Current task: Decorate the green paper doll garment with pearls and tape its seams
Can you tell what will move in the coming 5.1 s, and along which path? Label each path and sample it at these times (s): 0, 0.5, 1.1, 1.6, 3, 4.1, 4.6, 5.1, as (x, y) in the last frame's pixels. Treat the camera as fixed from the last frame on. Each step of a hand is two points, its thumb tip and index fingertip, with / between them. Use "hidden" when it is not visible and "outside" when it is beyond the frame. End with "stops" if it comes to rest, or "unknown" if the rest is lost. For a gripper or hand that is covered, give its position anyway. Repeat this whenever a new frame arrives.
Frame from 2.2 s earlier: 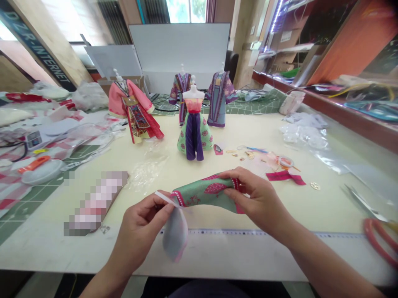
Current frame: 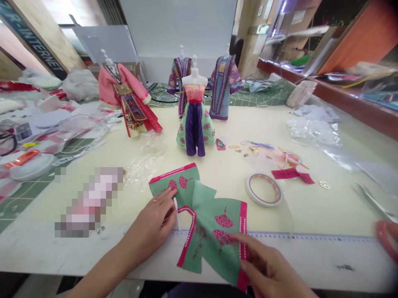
green doll garment with pink trim: (202, 217) (198, 217) (190, 211) (188, 212) (189, 211) (191, 206) (191, 210) (196, 225)
thin white tape strip: (177, 213) (175, 190) (182, 187) (177, 186) (199, 258) hidden hidden (245, 224)
left hand: (175, 211)/(177, 212) (177, 189)/(179, 196) (184, 184)/(182, 193) (180, 188)/(180, 196) (197, 259)/(206, 257) (199, 240)/(207, 234) (191, 220)/(195, 199) (216, 243)/(204, 206)

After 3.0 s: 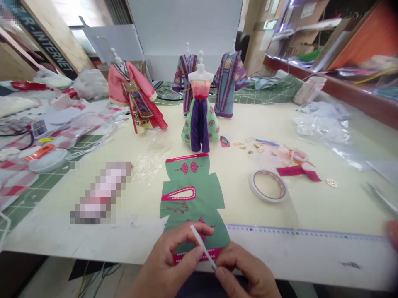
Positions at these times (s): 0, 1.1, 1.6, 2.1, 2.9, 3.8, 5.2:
green doll garment with pink trim: (194, 203) (195, 199) (196, 203) (200, 218) (205, 225) (200, 212) (186, 200)
thin white tape strip: (203, 248) hidden hidden (249, 217) (206, 188) (206, 240) (182, 172)
left hand: (201, 248)/(210, 247) (203, 232)/(211, 226) (196, 212)/(200, 192) (219, 235)/(208, 200) (199, 217)/(195, 190) (191, 216)/(192, 190) (178, 190)/(178, 176)

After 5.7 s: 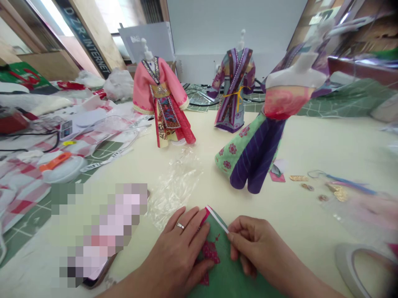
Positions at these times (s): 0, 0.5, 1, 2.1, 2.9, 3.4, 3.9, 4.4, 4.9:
left hand: (211, 256)/(212, 226) (211, 256)/(212, 226) (212, 254)/(213, 225) (209, 260)/(213, 222) (211, 260)/(212, 225) (210, 258)/(213, 222) (210, 262)/(214, 223) (210, 263)/(214, 224) (212, 264)/(215, 218)
right hand: (226, 236)/(230, 244) (228, 235)/(230, 242) (228, 236)/(229, 242) (230, 236)/(230, 241) (230, 235)/(230, 242) (229, 236)/(229, 241) (226, 229)/(229, 236) (230, 235)/(231, 242) (231, 235)/(230, 241)

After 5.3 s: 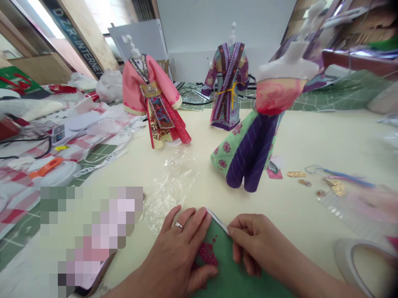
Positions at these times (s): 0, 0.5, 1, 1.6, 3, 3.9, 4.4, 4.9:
left hand: (215, 269)/(214, 217) (216, 267)/(212, 217) (217, 263)/(215, 219) (218, 263)/(215, 221) (230, 276)/(225, 228) (227, 273)/(227, 229) stops
right hand: (227, 233)/(230, 246) (226, 232)/(231, 247) (227, 231)/(231, 247) (227, 233)/(231, 246) (229, 234)/(239, 252) (230, 233)/(242, 261) (231, 235)/(239, 264) (234, 243)/(234, 261)

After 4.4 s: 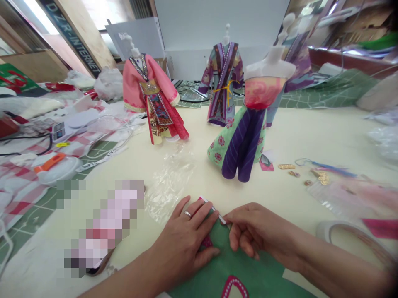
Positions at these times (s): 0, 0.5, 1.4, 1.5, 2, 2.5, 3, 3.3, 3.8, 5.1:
right hand: (225, 218)/(230, 241) (227, 224)/(227, 239) (226, 224)/(224, 235) (227, 226)/(225, 236) (232, 224)/(228, 231) (228, 219)/(223, 223) (228, 218)/(225, 225) (228, 217)/(226, 224) (228, 219)/(223, 224) (226, 222)/(227, 230)

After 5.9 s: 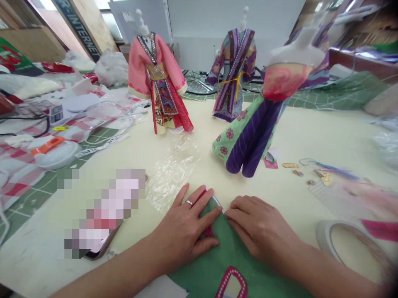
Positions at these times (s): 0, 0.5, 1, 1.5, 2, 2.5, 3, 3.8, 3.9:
left hand: (218, 240)/(221, 209) (218, 241)/(219, 202) (216, 239)/(217, 194) (219, 246)/(222, 200) (221, 242)/(221, 201) (219, 240)/(221, 198) (231, 217)/(229, 220) (232, 209)/(232, 214) (230, 210)/(237, 213)
right hand: (233, 217)/(227, 222) (236, 232)/(230, 225) (234, 229)/(230, 221) (230, 237)/(226, 214) (245, 243)/(238, 228) (236, 253)/(234, 227) (235, 249)/(233, 225) (236, 247)/(234, 226) (236, 247)/(235, 228)

